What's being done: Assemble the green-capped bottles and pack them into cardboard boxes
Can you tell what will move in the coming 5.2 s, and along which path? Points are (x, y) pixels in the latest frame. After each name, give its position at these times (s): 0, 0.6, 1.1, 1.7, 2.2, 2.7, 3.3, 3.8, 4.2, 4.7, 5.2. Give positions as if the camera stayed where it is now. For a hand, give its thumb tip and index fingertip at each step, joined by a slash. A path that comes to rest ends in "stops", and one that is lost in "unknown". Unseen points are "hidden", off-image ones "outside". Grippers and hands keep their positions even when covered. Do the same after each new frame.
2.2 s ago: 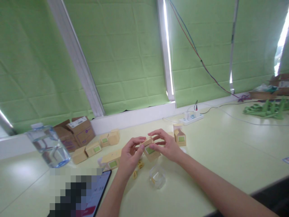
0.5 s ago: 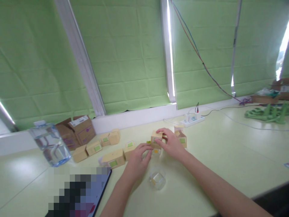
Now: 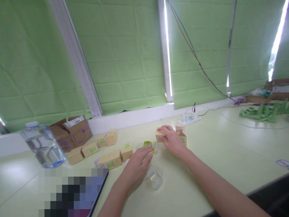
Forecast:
green bottle cap: (148, 145) (148, 145) (148, 145) (148, 145) (148, 145) (146, 146) (143, 137) (145, 154) (147, 150) (141, 147) (142, 148)
gold ring ornament: (138, 165) (138, 165) (138, 165) (138, 165) hidden hidden hidden hidden (141, 154) hidden hidden
left hand: (152, 155)/(155, 149) (150, 154)/(154, 151) (149, 151)/(149, 160) (137, 151)/(137, 156) (140, 164)/(141, 166) (143, 158)/(144, 160) (141, 151)/(140, 154) (141, 147)/(144, 151) (152, 153)/(151, 149) (136, 143)/(146, 151) (138, 144)/(147, 149)
right hand: (162, 136)/(159, 130) (162, 139)/(160, 135) (149, 157)/(146, 157) (151, 158)/(147, 160) (152, 158)/(149, 160) (147, 141)/(145, 143) (146, 134)/(145, 135) (145, 150)/(147, 149) (147, 147)/(149, 147) (146, 151)/(145, 152) (145, 156)/(145, 156)

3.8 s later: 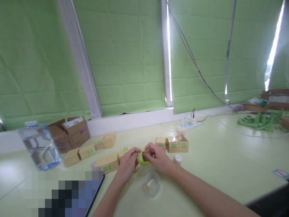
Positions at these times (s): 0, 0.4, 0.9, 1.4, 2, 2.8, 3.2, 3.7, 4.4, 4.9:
green bottle cap: (144, 159) (146, 155) (140, 152) (141, 153) (142, 152) stops
left hand: (140, 151)/(142, 156) (151, 158)/(149, 154) (135, 147)/(144, 155) (137, 148)/(146, 154) (139, 151)/(147, 152) (147, 159)/(141, 147) (145, 156)/(142, 147) (146, 156)/(144, 148) (143, 154)/(145, 152) (143, 154)/(143, 153)
right hand: (144, 154)/(145, 154) (146, 152)/(147, 151) (145, 155)/(144, 156) (143, 161)/(143, 161) (145, 158)/(145, 158) (147, 153)/(146, 154) (147, 153)/(144, 151) (147, 154)/(147, 156) (146, 155)/(144, 153) (148, 149)/(147, 150)

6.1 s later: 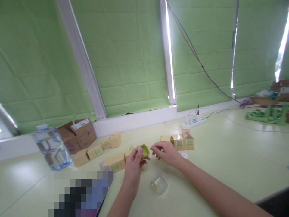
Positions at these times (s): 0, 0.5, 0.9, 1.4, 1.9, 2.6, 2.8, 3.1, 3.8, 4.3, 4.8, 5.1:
green bottle cap: (144, 151) (130, 152) (132, 153) (145, 153) (146, 152) (147, 152) (147, 152) (147, 152) (148, 153) (149, 154) (145, 153) (142, 153)
gold ring ornament: hidden hidden hidden hidden hidden hidden hidden hidden hidden (146, 159) (142, 158) (140, 157)
white inner cap: hidden (140, 159) (140, 156) (151, 150) (152, 150) (152, 152) (152, 152) (152, 152) (150, 154) (152, 150) (148, 148) (145, 148)
left hand: (142, 149)/(144, 147) (126, 148)/(132, 147) (129, 149)/(134, 146) (143, 152)/(142, 145) (147, 153)/(144, 146) (149, 155)/(146, 147) (149, 153)/(148, 147) (149, 153)/(150, 147) (147, 152)/(149, 148) (155, 157)/(151, 145) (152, 156)/(146, 145) (150, 155)/(144, 145)
right hand: (152, 149)/(151, 154) (146, 159)/(141, 156) (141, 161)/(137, 155) (152, 148)/(152, 145) (151, 154)/(151, 145) (150, 157)/(150, 149) (149, 158)/(149, 149) (150, 159)/(148, 149) (149, 158)/(145, 151) (151, 151)/(148, 145) (158, 155)/(154, 151) (155, 156)/(153, 151)

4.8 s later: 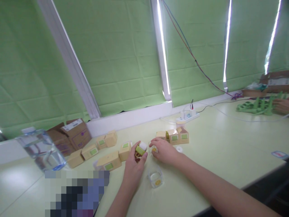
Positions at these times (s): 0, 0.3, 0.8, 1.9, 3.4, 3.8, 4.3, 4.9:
small cardboard box with green label: (183, 135) (183, 135) (183, 135) (183, 135) (183, 135) (183, 130) (182, 125) (147, 153)
green bottle cap: (140, 151) (137, 151) (140, 150) (143, 149) (142, 149) (146, 153) (146, 153) (132, 146)
gold ring ornament: (137, 156) (135, 156) (136, 155) (138, 152) hidden hidden hidden (127, 145)
clear bottle with yellow label: (154, 150) (154, 150) (152, 150) (149, 148) (146, 152) (149, 158) (149, 158) (136, 150)
left hand: (147, 153)/(141, 143) (145, 152)/(139, 143) (145, 152)/(140, 143) (143, 151)/(142, 147) (144, 152)/(139, 143) (148, 156)/(144, 145) (148, 155)/(144, 145) (133, 149)/(126, 141)
right hand: (153, 151)/(149, 148) (150, 153)/(149, 148) (151, 156)/(147, 140) (146, 156)/(143, 143) (146, 157)/(142, 143) (169, 130)/(164, 122) (181, 128)/(188, 109) (148, 161)/(146, 132)

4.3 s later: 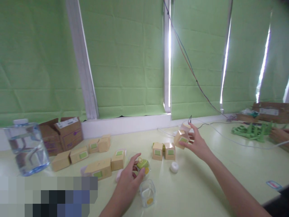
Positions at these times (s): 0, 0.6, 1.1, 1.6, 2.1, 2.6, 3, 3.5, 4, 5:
small cardboard box with green label: (182, 139) (143, 164) (146, 168) (143, 164) (140, 167) (143, 168) (146, 170) stops
green bottle cap: (142, 164) (130, 154) (139, 158) (152, 146) (147, 152) (144, 153) (145, 153) (144, 155) (146, 162) hidden
gold ring ornament: hidden (125, 152) (138, 152) (154, 141) (147, 147) (144, 148) (144, 149) (143, 151) (146, 161) hidden
clear bottle with yellow label: (145, 169) (133, 159) (142, 164) (151, 152) (147, 159) (145, 159) (145, 160) (146, 161) hidden hidden
left hand: (144, 167)/(141, 155) (130, 157)/(123, 147) (139, 165)/(132, 154) (141, 164)/(141, 155) (143, 166)/(141, 157) (143, 166)/(138, 159) (146, 168)/(140, 161) (145, 167)/(139, 160) (145, 167)/(141, 158) (142, 164)/(144, 162)
right hand: (180, 142)/(188, 124) (143, 173)/(145, 141) (142, 174)/(139, 152) (148, 162)/(154, 147) (145, 170)/(149, 153) (143, 168)/(146, 149) (146, 168)/(146, 151) (146, 166)/(145, 151) (149, 156)/(148, 153) (147, 160)/(143, 160)

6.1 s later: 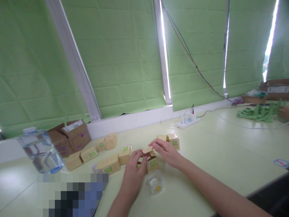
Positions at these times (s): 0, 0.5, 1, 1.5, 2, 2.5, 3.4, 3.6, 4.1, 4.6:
small cardboard box with green label: (151, 160) (151, 161) (151, 161) (152, 160) (152, 150) (146, 140) (151, 140) stops
small gold clip: hidden hidden hidden hidden hidden hidden (137, 168) (137, 168) (138, 168) (143, 154)
left hand: (147, 157)/(149, 156) (147, 158)/(147, 156) (149, 161)/(149, 162) (149, 161)/(149, 163) (138, 156)/(140, 159) (140, 158)/(142, 162) (131, 152)/(135, 155) (128, 152)/(131, 152) (132, 154)/(134, 153) (142, 159)/(144, 154)
right hand: (153, 146)/(151, 147) (154, 153)/(150, 154) (154, 156)/(152, 157) (152, 156)/(150, 158) (151, 150)/(150, 142) (146, 139)/(146, 133) (149, 154)/(144, 155) (148, 159)/(144, 160) (142, 171)/(140, 168) (145, 155)/(144, 156)

